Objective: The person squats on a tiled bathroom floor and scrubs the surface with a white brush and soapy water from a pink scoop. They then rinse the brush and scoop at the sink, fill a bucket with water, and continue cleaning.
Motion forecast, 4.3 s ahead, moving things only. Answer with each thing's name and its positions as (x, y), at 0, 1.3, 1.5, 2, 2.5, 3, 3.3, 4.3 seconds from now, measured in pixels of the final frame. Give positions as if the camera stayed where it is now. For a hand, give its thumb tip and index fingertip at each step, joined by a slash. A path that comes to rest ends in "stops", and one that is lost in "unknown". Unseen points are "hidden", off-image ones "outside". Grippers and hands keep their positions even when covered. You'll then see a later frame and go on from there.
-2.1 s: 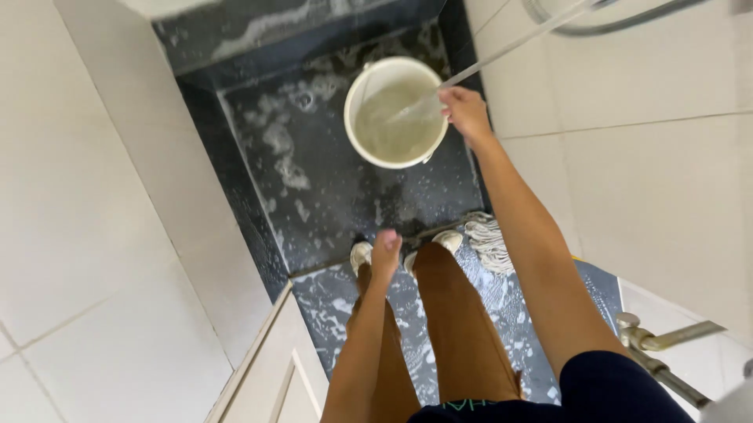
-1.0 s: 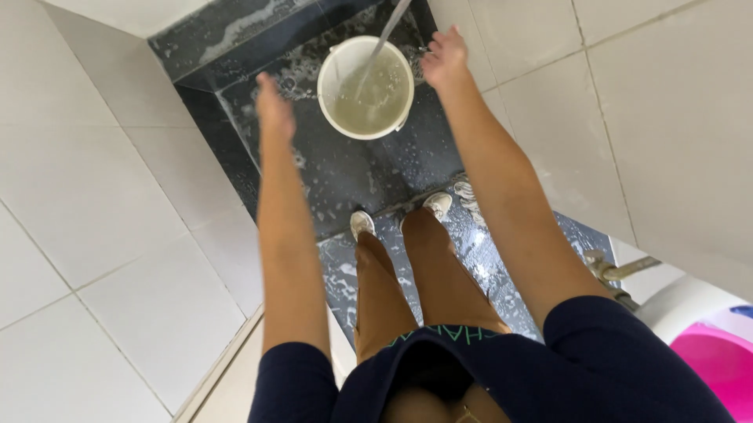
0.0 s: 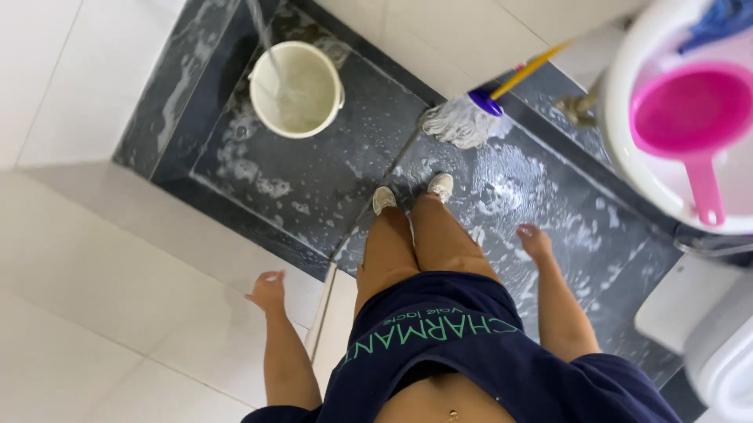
pink plastic scoop: (694, 118) (730, 85) (733, 103) outside outside outside outside outside
left hand: (286, 270)/(279, 274) (661, 159)/(657, 124) (686, 131)/(676, 97) outside outside outside outside outside
right hand: (515, 231)/(519, 226) (718, 160)/(706, 147) (743, 165)/(709, 163) outside outside/(752, 157) outside outside outside/(752, 156)

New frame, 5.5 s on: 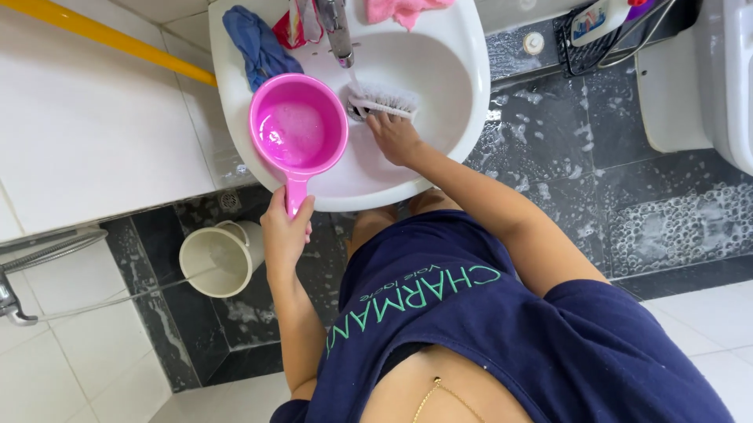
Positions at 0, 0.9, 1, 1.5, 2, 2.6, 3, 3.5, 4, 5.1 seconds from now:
pink plastic scoop: (299, 127) (354, 96) (355, 95) (329, 98) (338, 103) (337, 108) (336, 106) (340, 103) stops
white scrub brush: (382, 102) (406, 71) (393, 74) (307, 171) stops
left hand: (311, 197)/(301, 191) (362, 158)/(357, 156) (362, 157)/(357, 155) (326, 166)/(312, 155) (324, 169)/(308, 149) (318, 167)/(307, 151) stops
right hand: (384, 141)/(373, 115) (422, 74)/(440, 78) (411, 79)/(421, 73) (382, 85)/(375, 72) (361, 68)/(345, 71) (363, 66)/(342, 69) (347, 57)/(352, 71) (349, 89)/(352, 86) (356, 125)/(342, 117) (354, 113)/(349, 102)

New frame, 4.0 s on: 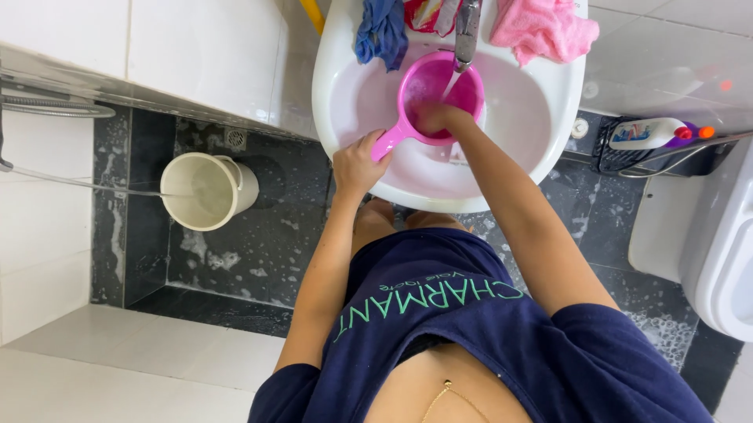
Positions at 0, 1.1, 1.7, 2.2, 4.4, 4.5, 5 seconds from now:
pink plastic scoop: (439, 100) (438, 98) (438, 97) (441, 100) (442, 98) (441, 100) (432, 116)
left hand: (387, 146)/(381, 130) (386, 146)/(379, 130) (385, 144)/(379, 130) (388, 144)/(383, 131) (390, 141)/(382, 130) (394, 153)/(383, 141) (338, 101)/(331, 82)
right hand: (418, 124)/(408, 111) (421, 112)/(420, 101) (413, 106)/(415, 101) (410, 119)/(400, 109) unknown

